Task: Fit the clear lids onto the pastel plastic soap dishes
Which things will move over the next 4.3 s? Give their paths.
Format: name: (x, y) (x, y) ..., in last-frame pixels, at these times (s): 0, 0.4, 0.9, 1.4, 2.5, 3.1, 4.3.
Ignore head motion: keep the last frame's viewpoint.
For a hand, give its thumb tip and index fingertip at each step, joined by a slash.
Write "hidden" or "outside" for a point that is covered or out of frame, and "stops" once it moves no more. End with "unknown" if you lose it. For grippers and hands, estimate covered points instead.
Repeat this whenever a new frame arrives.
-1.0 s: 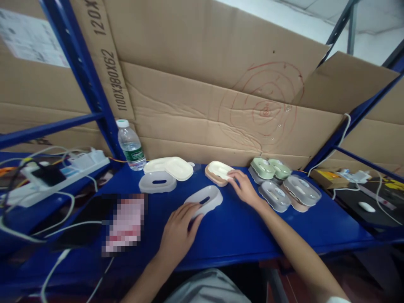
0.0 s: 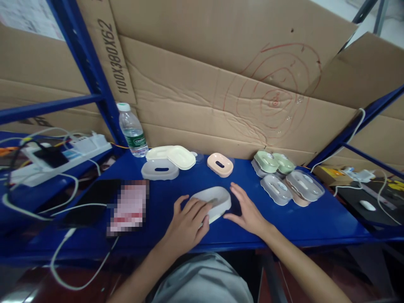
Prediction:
grey slotted soap dish tray: (211, 203) (211, 202) (209, 198) (208, 198) (205, 197) (198, 198) (202, 199)
clear plastic lid: hidden hidden (231, 165) (232, 165) (235, 165) (235, 165) (206, 190)
left hand: (207, 214)/(214, 208) (206, 218)/(216, 206) (206, 214)/(210, 203) (207, 214)/(210, 202) (202, 211)/(207, 200) (190, 213)/(197, 208) (191, 212)/(196, 195)
right hand: (225, 216)/(228, 188) (224, 216)/(216, 202) (228, 170)/(226, 162) (231, 171)/(234, 163) (217, 209)/(210, 198) (211, 213)/(201, 204) (215, 199)/(211, 188)

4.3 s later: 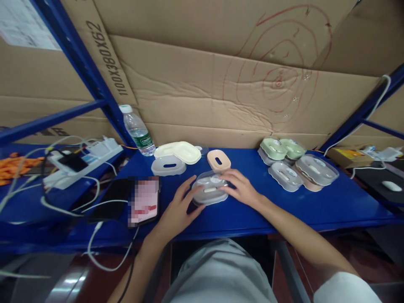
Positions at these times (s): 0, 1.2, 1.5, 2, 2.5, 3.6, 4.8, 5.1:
grey slotted soap dish tray: (210, 190) (208, 190) (207, 191) (243, 183) (254, 167) stops
clear plastic lid: (212, 181) (208, 185) (208, 186) (243, 180) (254, 164) stops
peach slotted soap dish tray: (218, 161) (218, 161) (218, 161) (218, 161) (223, 163) (236, 164) (220, 188) (220, 194)
cream soap dish base: (187, 152) (187, 152) (187, 152) (187, 152) (187, 152) (200, 164) (221, 204) (221, 207)
grey slotted soap dish tray: (169, 166) (169, 166) (169, 166) (169, 166) (202, 178) (183, 160) (184, 171) (184, 171)
left hand: (200, 203)/(203, 187) (199, 200)/(202, 187) (198, 201)/(202, 189) (194, 180)/(195, 167) (210, 192)/(215, 182) (182, 172)/(177, 169) (207, 206)/(213, 193) (207, 207)/(211, 203)
right hand: (221, 189)/(217, 180) (217, 204)/(209, 187) (217, 205)/(208, 189) (251, 197)/(246, 183) (223, 178)/(220, 170) (213, 171)/(202, 164) (236, 204)/(227, 196) (232, 211)/(224, 202)

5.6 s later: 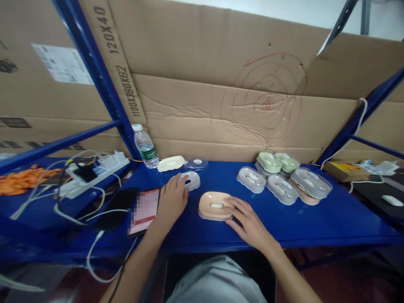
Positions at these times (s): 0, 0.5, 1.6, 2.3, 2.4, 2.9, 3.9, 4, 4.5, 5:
grey slotted soap dish tray: (251, 180) (251, 180) (251, 180) (251, 180) (251, 180) (252, 182) (285, 181) (283, 182) (288, 183) (288, 183)
clear plastic lid: (251, 177) (251, 177) (251, 177) (251, 177) (251, 177) (252, 179) (286, 178) (283, 178) (288, 179) (288, 179)
peach slotted soap dish tray: (216, 205) (215, 205) (218, 204) (216, 205) (216, 204) (217, 203) (217, 203) (217, 203) (227, 183) (245, 165)
clear plastic lid: (198, 163) (198, 163) (219, 199) (217, 200) (216, 199) (217, 199) (217, 199) (218, 199) (228, 179) (246, 162)
grey slotted soap dish tray: (188, 181) (183, 182) (183, 182) (183, 182) (183, 182) (183, 182) (183, 182) (183, 182) (183, 182) (203, 181)
left hand: (186, 187)/(188, 177) (202, 164)/(199, 158) (214, 216)/(221, 204) (213, 214)/(222, 202) (213, 214)/(221, 203) (211, 214)/(221, 203) (210, 213)/(221, 203) (211, 213)/(222, 202) (200, 197)/(205, 184) (201, 191)/(205, 185)
right hand: (230, 220)/(223, 208) (232, 217)/(225, 208) (230, 219)/(227, 201) (230, 217)/(227, 202) (232, 217)/(229, 200) (248, 190)/(252, 182) (287, 186)/(294, 175) (280, 187)/(284, 176) (231, 194)/(230, 181) (244, 172)/(247, 161)

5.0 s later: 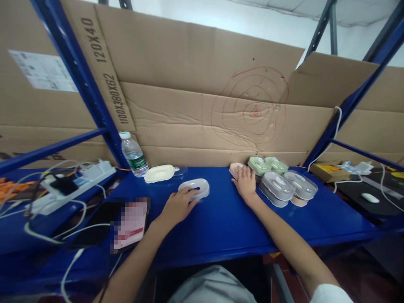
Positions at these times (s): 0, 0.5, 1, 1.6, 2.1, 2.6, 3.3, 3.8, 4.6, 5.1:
grey slotted soap dish tray: (194, 189) (206, 186) (213, 186) (212, 182) (209, 187) (206, 188) (211, 185) stops
cream soap dish base: (160, 173) (162, 174) (178, 185) (202, 192) (205, 196) (204, 197) (208, 194) hidden hidden hidden
clear plastic lid: (179, 171) (179, 171) (179, 171) (179, 171) (179, 171) (179, 177) (190, 177) (208, 183) (210, 182) (211, 181)
left hand: (192, 200)/(196, 192) (178, 184)/(184, 174) (188, 189)/(191, 180) (202, 197)/(200, 173) (207, 195)/(205, 180) (195, 178)/(195, 171) (200, 179)/(196, 170) (211, 189)/(205, 173) (210, 192)/(207, 176) (208, 191)/(208, 175)
right hand: (235, 178)/(239, 167) (207, 202)/(200, 193) (215, 194)/(209, 190) (214, 190)/(209, 186) (211, 199)/(204, 190) (213, 198)/(208, 190) (218, 195)/(218, 174) (216, 194)/(215, 178) (217, 193)/(216, 175) (218, 191)/(217, 177)

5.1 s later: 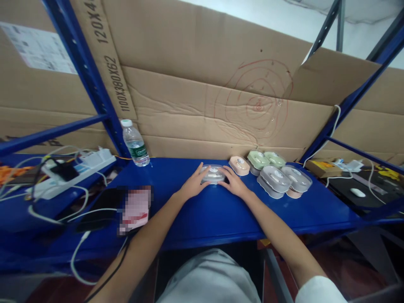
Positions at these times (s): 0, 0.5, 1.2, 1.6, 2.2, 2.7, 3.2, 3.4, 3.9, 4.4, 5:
peach slotted soap dish tray: (239, 166) (239, 166) (239, 166) (234, 167) (218, 182) (217, 183) (218, 182) (216, 185) (218, 185) (217, 185) (211, 179)
clear plastic lid: (240, 162) (240, 162) hidden hidden (218, 179) (217, 180) (218, 179) (218, 180) (218, 182) (217, 179) hidden
grey slotted soap dish tray: (213, 176) (214, 175) (239, 159) (236, 159) (217, 171) (217, 170) (217, 168) (216, 172) (223, 162) (238, 162) (238, 162)
cream soap dish base: hidden hidden hidden hidden hidden hidden hidden hidden (219, 173) (216, 170) (216, 162)
clear plastic lid: (213, 172) (214, 171) (239, 155) (236, 155) (218, 165) (220, 164) (231, 163) stops
left hand: (209, 182)/(209, 167) (210, 181)/(207, 162) (214, 187)/(217, 175) (214, 187)/(219, 175) (214, 181)/(209, 160) (214, 175)/(201, 156) (215, 180)/(211, 166) (215, 180)/(209, 164) stops
right hand: (219, 182)/(218, 169) (219, 181)/(220, 168) (241, 164)/(247, 157) (237, 168)/(244, 155) (223, 174)/(226, 164) (229, 167)/(230, 163) (236, 167)/(233, 163) (222, 176)/(220, 169) (230, 167)/(228, 169) (221, 177)/(217, 170) (217, 181)/(212, 172)

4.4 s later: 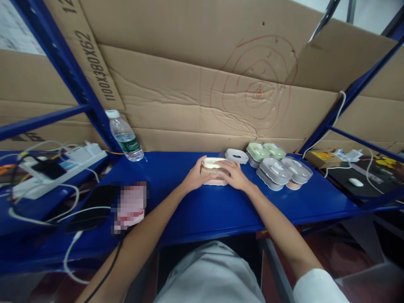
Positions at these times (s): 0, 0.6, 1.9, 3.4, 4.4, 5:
peach slotted soap dish tray: (215, 178) (209, 172) (213, 170) (204, 163) (200, 163) (200, 162)
cream soap dish base: hidden hidden (196, 161) (182, 165) stops
grey slotted soap dish tray: (237, 156) (237, 156) (237, 156) (243, 161) (237, 166) (235, 170)
cream soap dish base: (214, 163) (213, 154) stops
left hand: (215, 176)/(207, 156) (214, 176)/(205, 155) (199, 167)/(196, 155) (213, 175)/(211, 169) (207, 176)/(209, 165) (207, 173)/(210, 166)
right hand: (219, 170)/(216, 162) (216, 174)/(210, 165) (224, 164)/(222, 158) (228, 166)/(225, 162) (233, 160)/(232, 155) (251, 150)/(259, 142)

